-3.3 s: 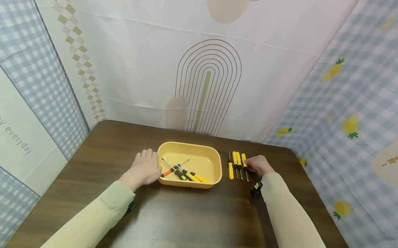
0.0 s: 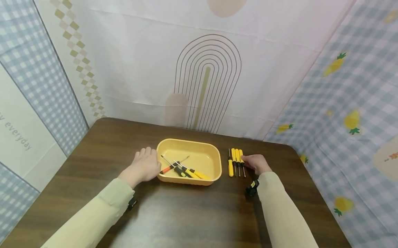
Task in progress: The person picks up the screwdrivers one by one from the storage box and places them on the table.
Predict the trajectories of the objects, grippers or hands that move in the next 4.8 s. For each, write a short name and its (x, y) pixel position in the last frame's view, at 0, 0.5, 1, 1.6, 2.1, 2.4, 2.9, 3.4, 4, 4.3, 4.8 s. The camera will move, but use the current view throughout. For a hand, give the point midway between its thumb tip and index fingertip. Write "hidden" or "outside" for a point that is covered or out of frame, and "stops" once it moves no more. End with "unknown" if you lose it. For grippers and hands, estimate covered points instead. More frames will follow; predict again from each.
right hand: (244, 158) (245, 158) (247, 159) (244, 160) (245, 160) (246, 158) (227, 143) (202, 151) (194, 164) (194, 167) (194, 172)

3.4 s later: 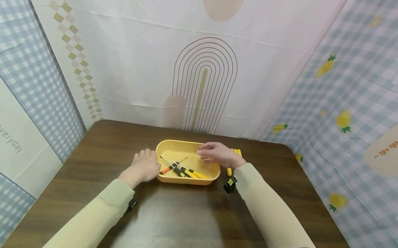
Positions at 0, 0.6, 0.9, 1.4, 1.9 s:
right hand: (200, 152) (193, 164) (193, 167) (193, 172) (195, 172)

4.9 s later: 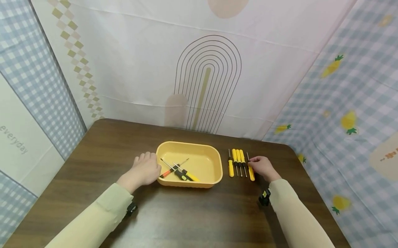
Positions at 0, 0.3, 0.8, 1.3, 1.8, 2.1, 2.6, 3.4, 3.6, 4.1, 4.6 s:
right hand: (250, 162) (251, 165) (251, 165) (249, 163) (249, 163) (249, 164) (251, 162) (232, 144) (226, 143) (214, 147) (200, 154)

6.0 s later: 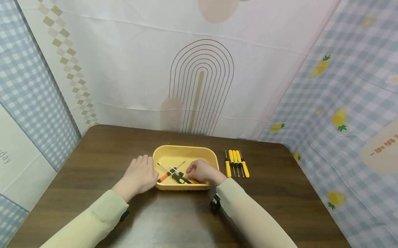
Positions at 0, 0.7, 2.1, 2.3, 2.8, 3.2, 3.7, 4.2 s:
yellow and black screwdriver: (185, 177) (185, 177) (190, 169) (197, 162) (210, 155) (226, 156) (243, 160) (251, 161)
right hand: (188, 175) (187, 177) (191, 168) (197, 161) (210, 152) (226, 152) (242, 155) (251, 159)

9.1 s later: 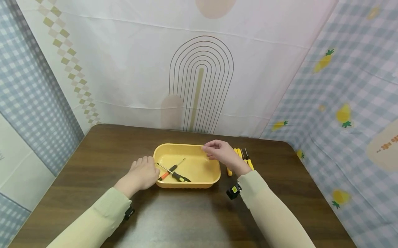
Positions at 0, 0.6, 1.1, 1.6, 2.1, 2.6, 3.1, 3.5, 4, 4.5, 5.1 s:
large black-handled screwdriver: (175, 176) (175, 176) (175, 176) (175, 176) (175, 176) (175, 176) (184, 172) (196, 153) (221, 140) (247, 145) (256, 156)
right hand: (205, 148) (193, 158) (186, 166) (183, 172) (182, 174) (182, 177) (189, 175) (200, 159) (224, 144) (248, 146) (257, 157)

